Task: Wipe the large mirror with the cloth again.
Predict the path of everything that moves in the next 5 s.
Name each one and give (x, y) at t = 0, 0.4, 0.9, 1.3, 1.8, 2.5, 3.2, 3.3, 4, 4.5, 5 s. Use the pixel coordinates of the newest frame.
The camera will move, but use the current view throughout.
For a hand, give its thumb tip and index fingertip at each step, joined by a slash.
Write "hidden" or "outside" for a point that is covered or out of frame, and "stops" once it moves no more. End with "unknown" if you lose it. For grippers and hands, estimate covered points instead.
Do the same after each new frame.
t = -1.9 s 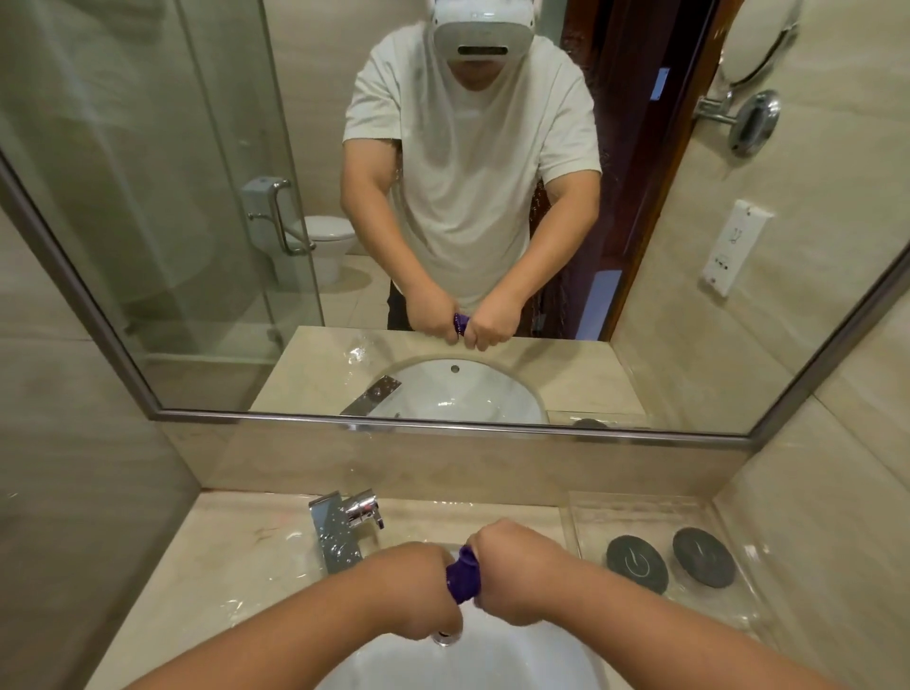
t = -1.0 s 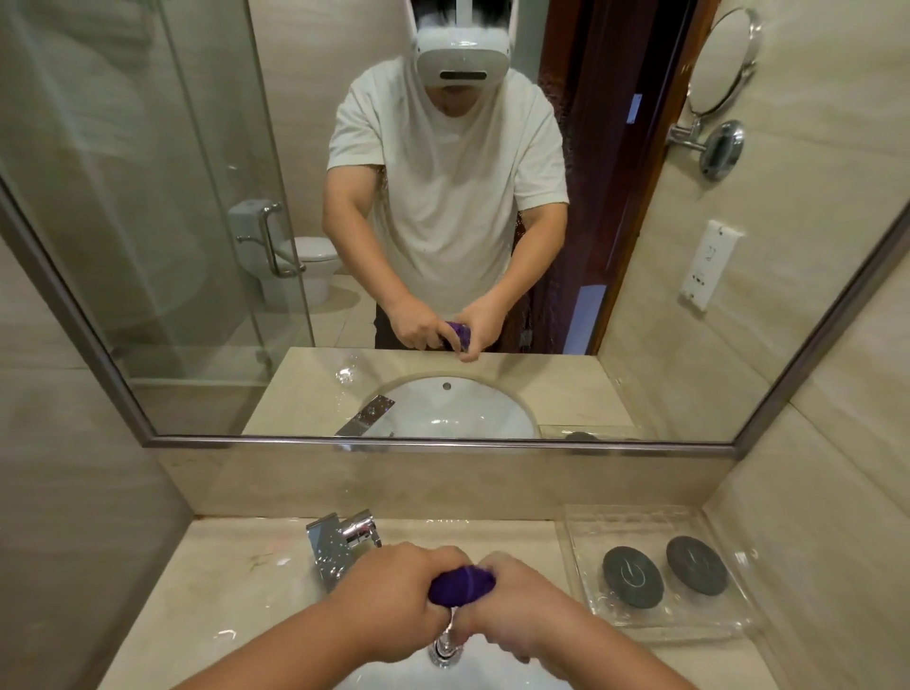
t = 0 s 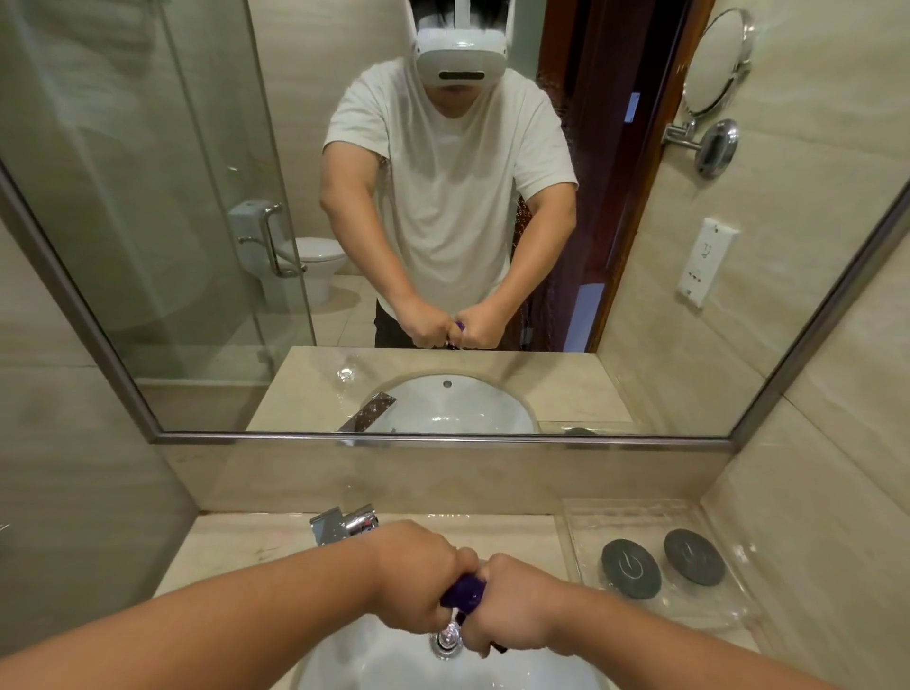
purple cloth: (464, 593) (476, 527) (467, 525) (475, 523) (310, 535) (467, 400) (536, 526) (554, 530) (548, 456) (544, 449) (521, 393)
left hand: (449, 599)/(461, 568) (468, 565)/(456, 529) (430, 507)/(430, 529) (309, 365)/(316, 381) (436, 294)/(426, 329) (173, 113)/(205, 140) (474, 500)/(514, 568) (497, 517)/(528, 562) (516, 464)/(538, 478) (462, 406)/(474, 407) (432, 293)/(410, 357)
right hand: (477, 650)/(471, 636) (483, 563)/(477, 517) (508, 509)/(482, 513) (579, 449)/(541, 462) (353, 568)/(367, 503) (596, 360)/(559, 365) (574, 464)/(595, 476) (575, 467)/(589, 478) (582, 435)/(550, 415) (650, 416)/(612, 398) (664, 341)/(656, 366)

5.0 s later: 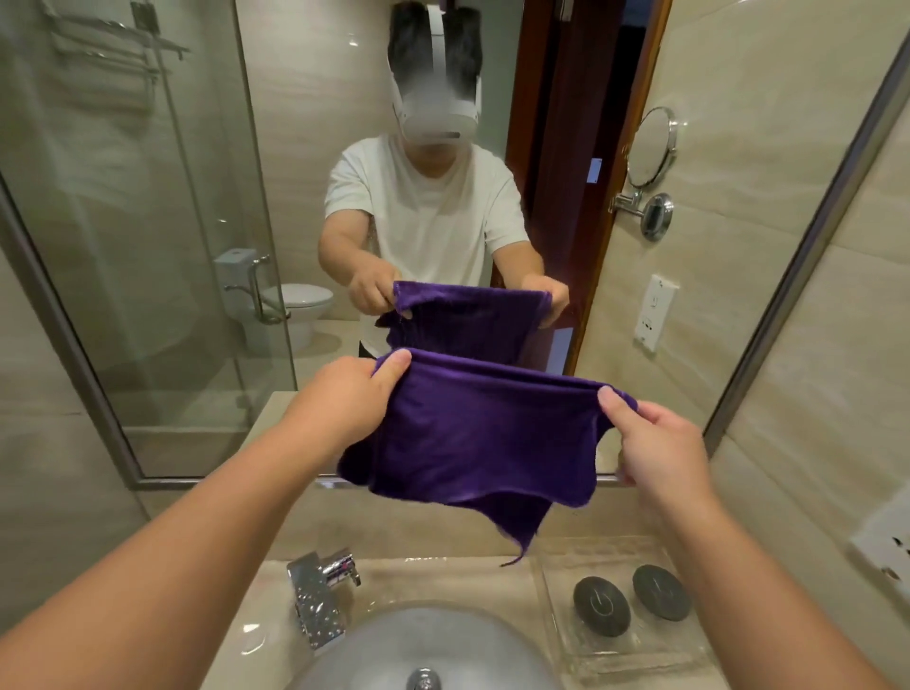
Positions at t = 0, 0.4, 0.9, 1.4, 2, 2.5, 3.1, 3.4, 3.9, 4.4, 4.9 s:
purple cloth: (483, 434) (514, 313) (538, 217) (484, 389) (466, 278) (381, 237) (383, 458) (390, 343) (504, 127) (509, 411) (557, 249)
left hand: (404, 347)/(385, 403) (425, 243)/(407, 265) (526, 216)/(460, 175) (462, 400)/(432, 361) (442, 285)/(379, 245) (353, 249)/(281, 201) (365, 466)/(317, 434) (370, 356)/(312, 310) (486, 133)/(420, 52) (496, 425)/(463, 378) (544, 256)/(490, 191)
right hand: (603, 387)/(598, 408) (597, 270)/(639, 273) (506, 209)/(600, 179) (479, 383)/(547, 370) (446, 262)/(535, 226) (364, 232)/(446, 190) (384, 445)/(441, 418) (386, 342)/(456, 301) (505, 116)/(600, 61) (520, 406)/(583, 379) (564, 239)/(650, 205)

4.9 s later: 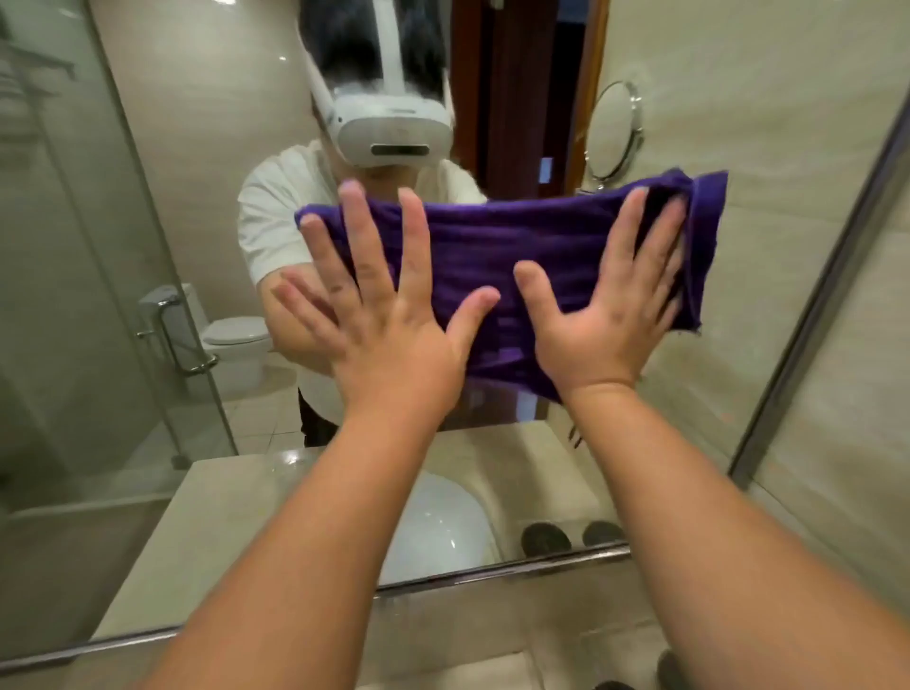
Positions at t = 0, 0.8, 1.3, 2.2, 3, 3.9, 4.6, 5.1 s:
purple cloth: (512, 270) (623, 495) (597, 520) (614, 489) (640, 496) (573, 526) (325, 575) (101, 622)
left hand: (493, 283)/(398, 192) (597, 517)/(573, 468) (551, 580)/(535, 499) (564, 476)/(583, 492) (601, 487)/(603, 493) (535, 529)/(542, 536) (251, 575)/(267, 588) (1, 626)/(37, 646)
right hand: (521, 255)/(638, 195) (632, 485)/(702, 456) (606, 501)/(680, 482) (600, 482)/(697, 426) (635, 477)/(719, 446) (583, 512)/(669, 500) (330, 557)/(439, 539) (76, 610)/(221, 562)

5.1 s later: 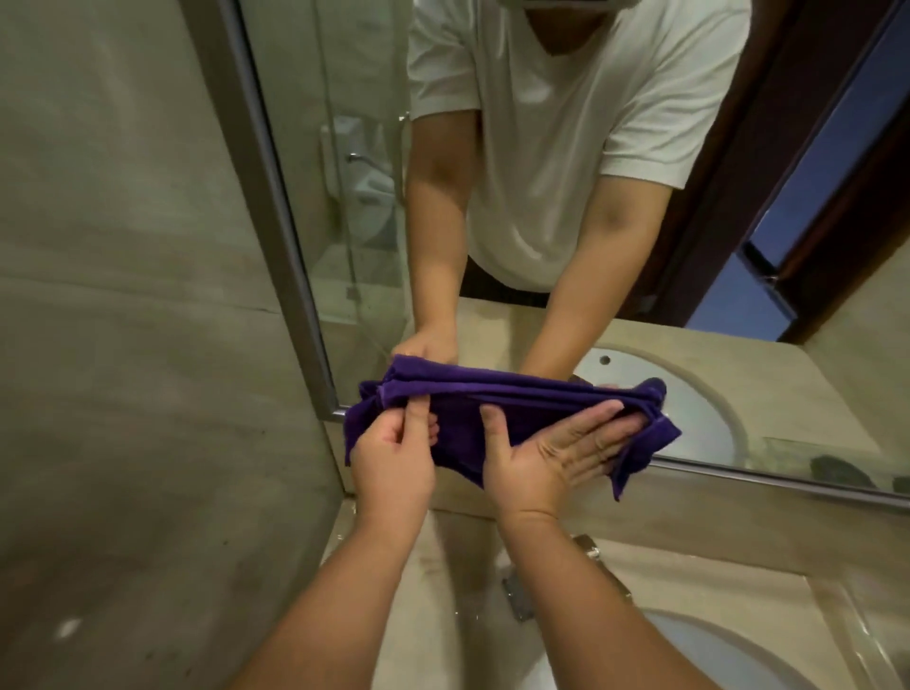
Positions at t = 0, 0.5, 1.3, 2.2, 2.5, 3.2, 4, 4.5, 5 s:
purple cloth: (500, 415) (448, 389) outside (562, 103) outside (774, 306) (894, 351) outside outside
left hand: (415, 389)/(436, 417) (362, 354)/(363, 378) outside outside/(374, 73) unknown
right hand: (488, 397)/(611, 395) (421, 391)/(546, 371) unknown

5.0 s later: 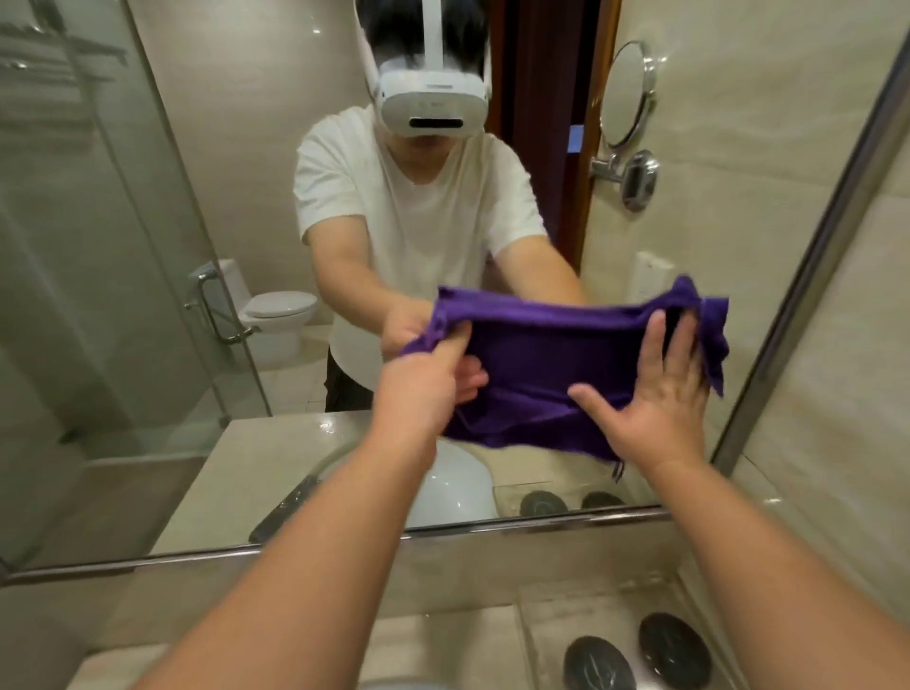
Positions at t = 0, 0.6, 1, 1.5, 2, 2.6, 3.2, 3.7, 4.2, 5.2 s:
purple cloth: (562, 367) (635, 331) (620, 430) (520, 529) (308, 665) outside outside outside outside outside
left hand: (465, 319)/(476, 360) (514, 292)/(538, 331) (519, 392)/(539, 421) (439, 507)/(453, 529) (202, 607)/(241, 639) outside outside outside outside outside
right hand: (577, 390)/(654, 314) (643, 350)/(750, 247) (638, 448)/(716, 366) (550, 558)/(597, 507) (398, 644)/(399, 612) outside outside outside outside outside

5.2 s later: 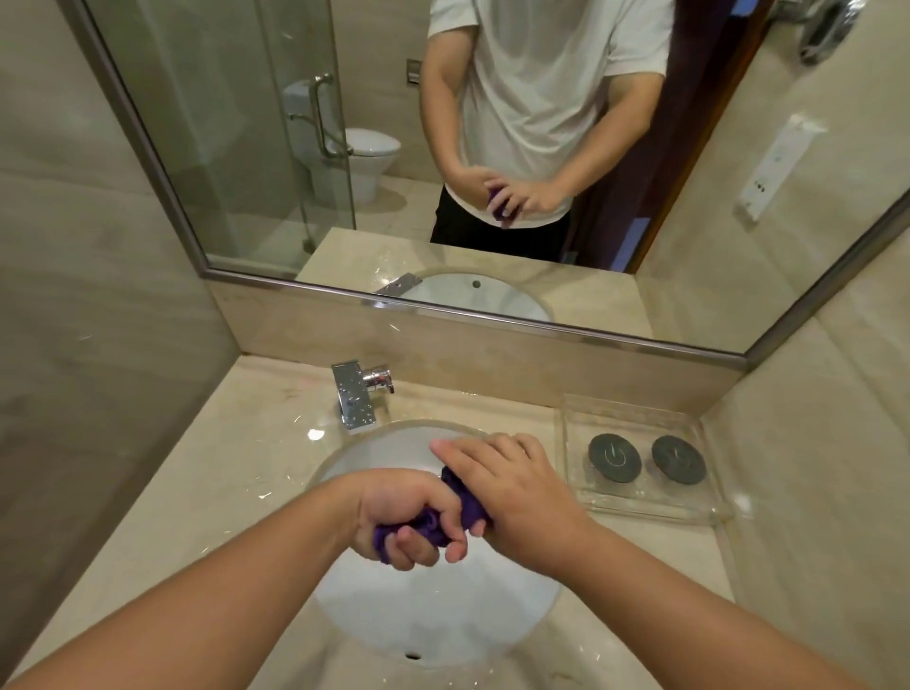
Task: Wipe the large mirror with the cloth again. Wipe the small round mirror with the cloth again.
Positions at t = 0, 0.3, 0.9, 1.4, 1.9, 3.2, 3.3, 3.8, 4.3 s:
purple cloth: (441, 515) (447, 484) (397, 466) (416, 434) (419, 439) (539, 428) (544, 438) (634, 577) (806, 554)
left hand: (457, 534)/(468, 533) (461, 529)/(438, 482) (407, 495)/(399, 490) (407, 441)/(402, 427) (419, 432)/(413, 414) (542, 321)/(545, 355) (619, 338)/(631, 361) (602, 288)/(594, 327) (699, 501)/(743, 572)
right hand: (476, 521)/(438, 445) (465, 513)/(465, 498) (419, 466)/(387, 402) (415, 471)/(426, 463) (405, 477)/(420, 459) (647, 454)/(672, 418) (598, 458)/(619, 391) (678, 561)/(646, 416) outside

